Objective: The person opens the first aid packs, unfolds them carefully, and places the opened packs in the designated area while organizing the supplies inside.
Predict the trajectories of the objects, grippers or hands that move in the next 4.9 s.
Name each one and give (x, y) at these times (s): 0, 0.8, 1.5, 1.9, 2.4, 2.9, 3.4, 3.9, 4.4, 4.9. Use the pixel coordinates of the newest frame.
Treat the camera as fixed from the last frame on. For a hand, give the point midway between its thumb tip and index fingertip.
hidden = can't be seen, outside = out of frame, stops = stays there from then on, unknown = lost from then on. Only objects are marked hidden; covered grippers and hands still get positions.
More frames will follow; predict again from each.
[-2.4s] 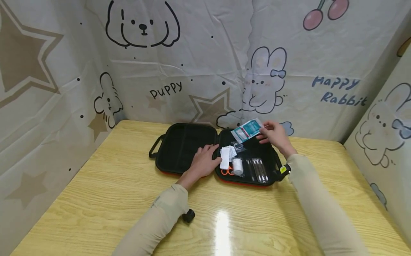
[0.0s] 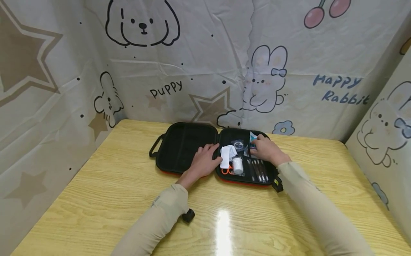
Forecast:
teal and white packet: (254, 142) (252, 145) (248, 145) stops
clear pack of cotton swabs: (258, 170) (258, 170) (258, 170) (258, 170) (258, 170) (258, 170) (257, 169) (255, 170) (252, 169) (249, 168)
right hand: (249, 146) (244, 149) (239, 149) (242, 147) (248, 148) (254, 158) (255, 165) stops

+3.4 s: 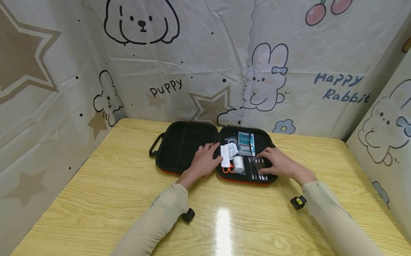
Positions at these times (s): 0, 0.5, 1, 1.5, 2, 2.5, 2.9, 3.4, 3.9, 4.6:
clear pack of cotton swabs: (258, 169) (256, 169) (253, 168) (249, 168) stops
right hand: (255, 164) (254, 165) (252, 165) (253, 163) (251, 166) (251, 165) (252, 167) (245, 167) (252, 170) (254, 169)

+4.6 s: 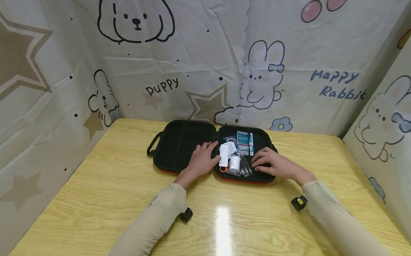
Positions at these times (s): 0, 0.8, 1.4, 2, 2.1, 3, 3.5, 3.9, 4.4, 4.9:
white gauze roll: (235, 164) (235, 164) (234, 163) (237, 160) (241, 158) (260, 162) (252, 162) (246, 163) (245, 164) (252, 164)
right hand: (252, 168) (251, 164) (235, 159) (235, 161) (238, 159) (257, 160) (250, 160) (249, 163) (251, 159) (248, 162)

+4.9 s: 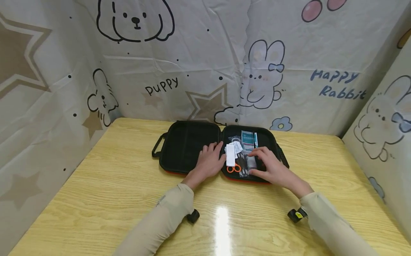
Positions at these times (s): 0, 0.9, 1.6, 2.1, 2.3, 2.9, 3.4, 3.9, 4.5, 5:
white adhesive bandage strip: (231, 155) (231, 155) (231, 155) (234, 156) (234, 155) (232, 148) (195, 140) (169, 149) (174, 161) (191, 167)
left hand: (223, 147) (227, 149) (231, 146) (230, 147) (230, 147) (222, 138) (186, 129) (162, 140) (166, 151) (180, 157)
right hand: (248, 162) (244, 169) stops

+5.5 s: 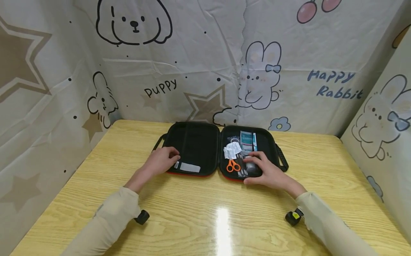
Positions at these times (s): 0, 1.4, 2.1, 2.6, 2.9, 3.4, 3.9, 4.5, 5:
small white wipe packet: (229, 153) (231, 152) (231, 151) (222, 145) (206, 141) (178, 142) (174, 153) (182, 155) (185, 156)
left hand: (180, 156) (226, 147) (227, 149) (219, 142) (204, 137) (178, 135) (174, 146) (183, 149) (183, 143)

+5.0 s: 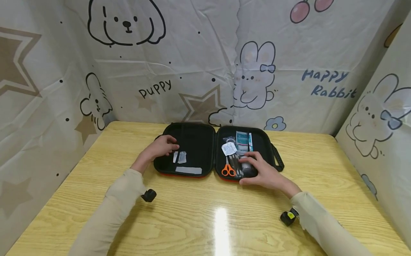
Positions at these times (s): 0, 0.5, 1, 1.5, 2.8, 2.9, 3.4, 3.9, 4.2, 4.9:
small white wipe packet: (180, 157) (189, 160) stops
small white wipe packet: (229, 149) (229, 149) (229, 149) (229, 149) (230, 148) (230, 149) (230, 150) (216, 141) (195, 136) (166, 146)
left hand: (179, 144) (186, 144) (183, 146) (186, 140) (226, 142) (226, 143) (227, 145) (213, 137) (192, 133) (165, 141)

